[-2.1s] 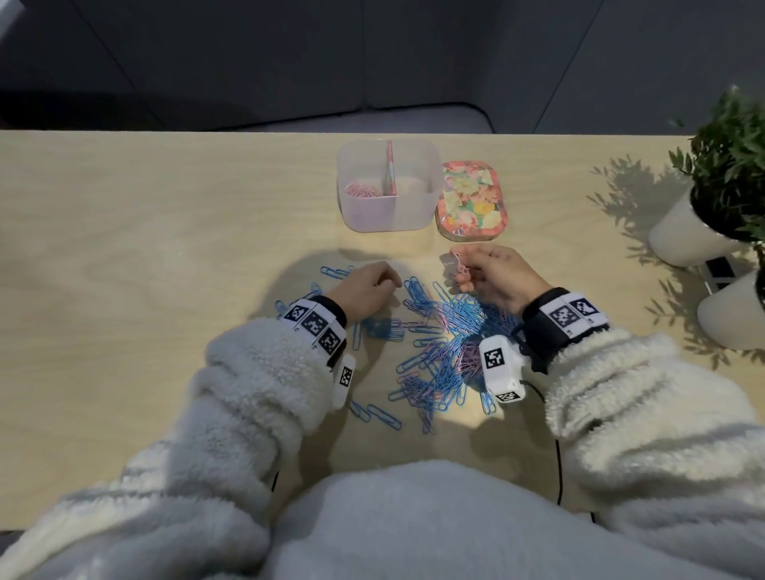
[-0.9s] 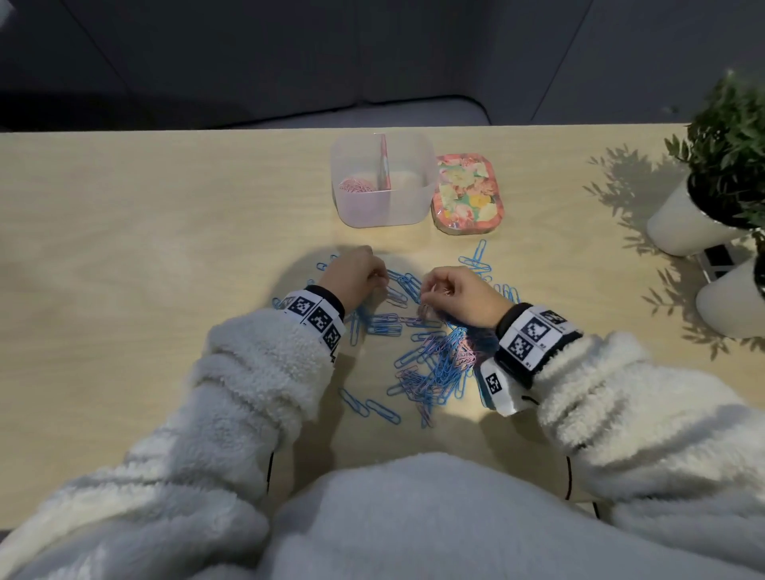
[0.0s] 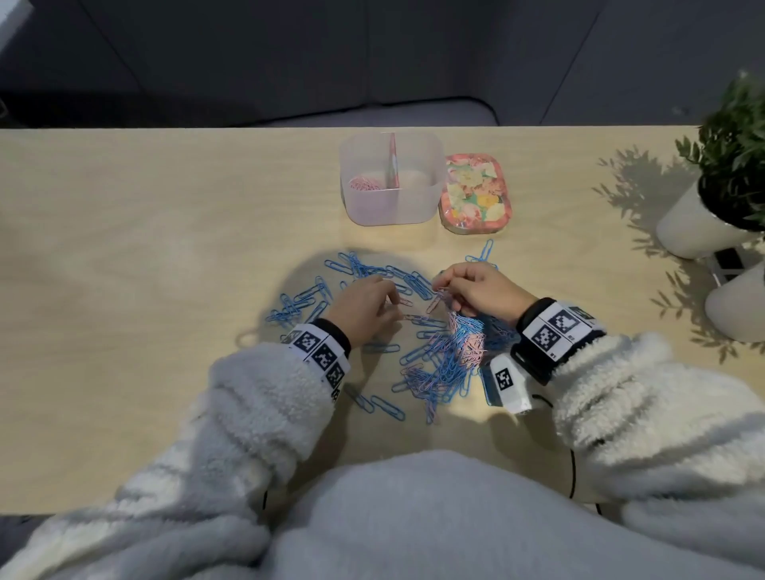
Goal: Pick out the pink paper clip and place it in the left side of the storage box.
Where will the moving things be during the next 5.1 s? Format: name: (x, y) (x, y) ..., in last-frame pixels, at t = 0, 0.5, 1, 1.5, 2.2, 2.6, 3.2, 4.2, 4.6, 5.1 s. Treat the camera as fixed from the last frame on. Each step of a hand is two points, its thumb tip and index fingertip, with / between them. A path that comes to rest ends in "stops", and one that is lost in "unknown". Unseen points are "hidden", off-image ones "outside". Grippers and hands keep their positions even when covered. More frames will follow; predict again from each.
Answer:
pink paper clips: (435, 300) (411, 303) (406, 243) (400, 173) hidden hidden hidden hidden hidden hidden
left hand: (403, 309)/(395, 302) (392, 288)/(393, 286) (413, 289)/(396, 295) (397, 299)/(392, 298) (369, 163)/(370, 163) (428, 242)/(439, 247) (461, 268)/(465, 263) (449, 286)/(442, 281) (452, 273)/(453, 270) (470, 282)/(466, 277)
right hand: (450, 287)/(434, 291) (412, 307)/(416, 307) (434, 307)/(430, 305) (411, 174)/(407, 174) (478, 183)/(465, 181) (502, 272)/(485, 274) (518, 280)/(514, 283) (553, 278)/(544, 280) (497, 292)/(498, 294) (522, 290)/(521, 289)

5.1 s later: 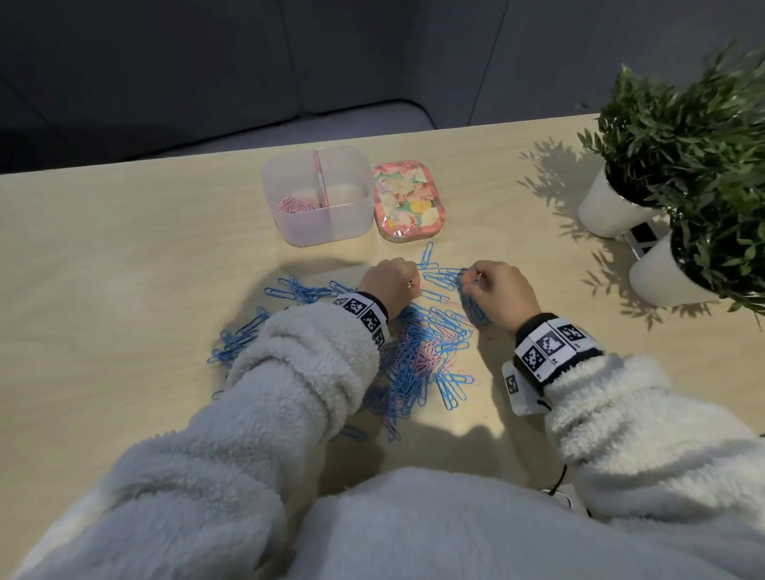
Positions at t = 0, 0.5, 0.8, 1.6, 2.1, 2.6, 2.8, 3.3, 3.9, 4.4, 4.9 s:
pink paper clips: (488, 278) (488, 276) (494, 272) (510, 264) hidden hidden hidden hidden (354, 187) hidden hidden
left hand: (415, 289)/(411, 284) (401, 272)/(401, 270) (444, 286)/(432, 297) (462, 300)/(459, 302) (446, 301)/(437, 302) (439, 312)/(429, 310) (424, 319)/(417, 318) (471, 316)/(471, 306) (379, 292)/(373, 290) (290, 176)/(287, 174) (359, 276)/(368, 273)
right hand: (465, 290)/(464, 290) (496, 276)/(492, 277) (498, 291)/(497, 298) (523, 263)/(516, 261) (496, 279)/(498, 284) (472, 306)/(488, 309) (494, 298)/(497, 299) (485, 337)/(494, 342) (354, 180)/(354, 188) (325, 163)/(305, 160) (413, 307)/(419, 310)

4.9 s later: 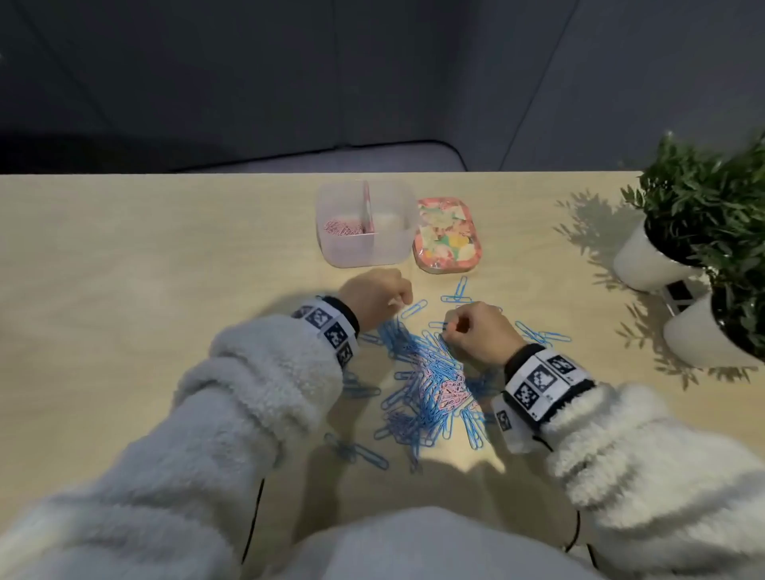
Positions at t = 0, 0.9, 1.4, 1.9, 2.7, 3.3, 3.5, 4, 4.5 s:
pink paper clips: hidden hidden (446, 322) (417, 275) (366, 193) hidden hidden hidden hidden
left hand: (396, 301)/(404, 300) (410, 325)/(412, 322) (416, 343)/(413, 339) (392, 297)/(395, 300) (409, 341)/(410, 340) (415, 351)/(415, 345) (423, 355)/(424, 346) (424, 356)/(420, 348) (420, 361)/(418, 355)
right hand: (445, 337)/(451, 341) (450, 347)/(455, 348) (451, 327)/(446, 329) (437, 352)/(437, 356) (376, 200)/(368, 202) (453, 351)/(451, 348) (468, 346)/(465, 343) (466, 371)/(465, 372) (476, 371)/(474, 373)

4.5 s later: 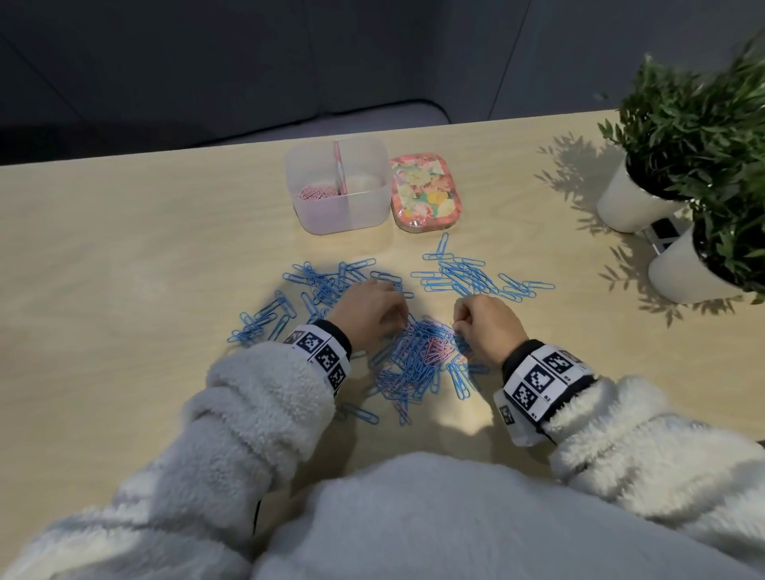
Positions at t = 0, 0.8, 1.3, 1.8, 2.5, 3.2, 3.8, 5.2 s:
pink paper clips: hidden hidden (436, 307) (462, 303) (400, 233) (336, 159) hidden hidden
left hand: (404, 320)/(402, 314) (395, 283)/(388, 308) (396, 322)/(387, 323) (413, 295)/(417, 300) (415, 290)/(413, 294) (294, 166)/(312, 147) (382, 322)/(385, 321) (438, 314)/(436, 319)
right hand: (461, 325)/(458, 327) (434, 305)/(434, 306) (434, 309)/(451, 312) (460, 301)/(466, 309) (459, 330)/(466, 334) (347, 164)/(333, 167) (475, 288)/(464, 291) (508, 323)/(498, 325)

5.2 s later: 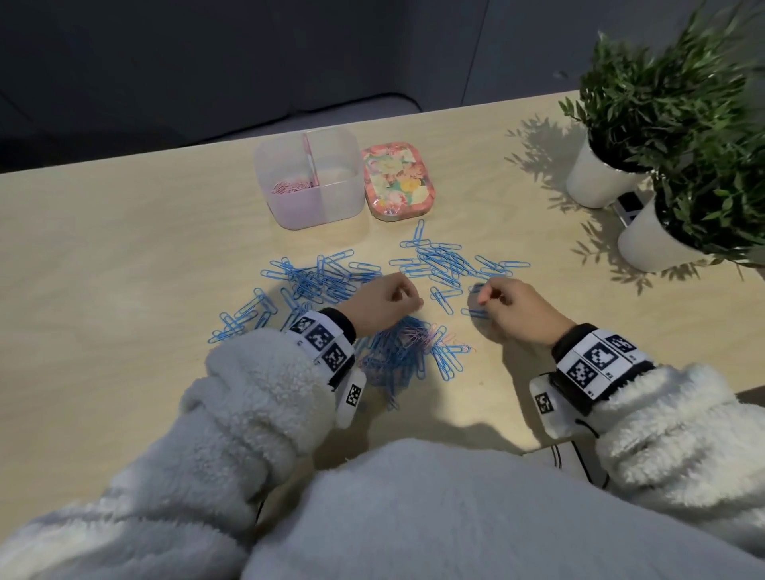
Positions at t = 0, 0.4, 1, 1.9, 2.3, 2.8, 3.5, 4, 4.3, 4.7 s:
pink paper clips: hidden hidden hidden hidden hidden (427, 324) (463, 309) (387, 246) (344, 210) (290, 164)
left hand: (417, 298)/(416, 304) (396, 293)/(397, 286) (403, 297)/(402, 300) (412, 334)/(409, 329) (404, 293)/(404, 294) (417, 316)/(420, 309) (409, 310)/(407, 313) (406, 317)/(400, 318) (354, 281)/(354, 291) (293, 235)/(293, 247)
right hand: (486, 303)/(477, 305) (467, 349)/(472, 345) (496, 302)/(493, 291) (437, 322)/(441, 315) (453, 298)/(461, 303) (432, 332)/(430, 326) (468, 306)/(478, 323) (454, 344)/(464, 341) (389, 218)/(388, 216) (298, 156)/(285, 153)

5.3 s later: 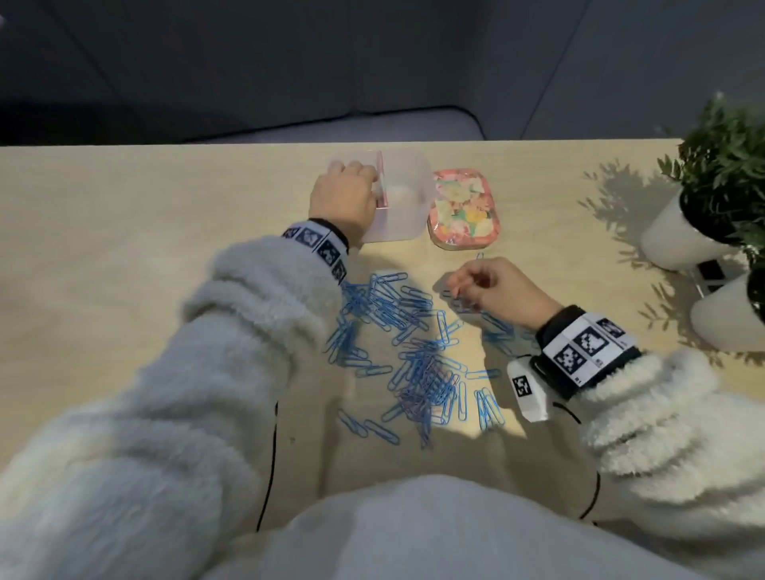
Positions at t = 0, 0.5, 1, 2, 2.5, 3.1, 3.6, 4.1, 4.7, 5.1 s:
pink paper clips: hidden hidden hidden hidden (465, 319) (479, 334) (501, 327) (459, 279) (407, 219) (370, 178)
left hand: (369, 190)/(371, 180) (401, 330)/(403, 311) (396, 326)/(398, 320) (392, 331)/(400, 334) (387, 349)/(388, 344) (421, 357)/(417, 353) (423, 333)/(426, 343) (443, 364)/(441, 357) (370, 185)/(365, 190) (341, 197)/(355, 193)
right hand: (468, 289)/(449, 288) (442, 347)/(439, 348) (441, 304)/(435, 306) (428, 371)/(412, 361) (468, 329)/(464, 329) (473, 335)/(487, 343) (507, 328)/(502, 324) (461, 375)/(474, 377) (456, 294)/(464, 304) (384, 168)/(368, 171)

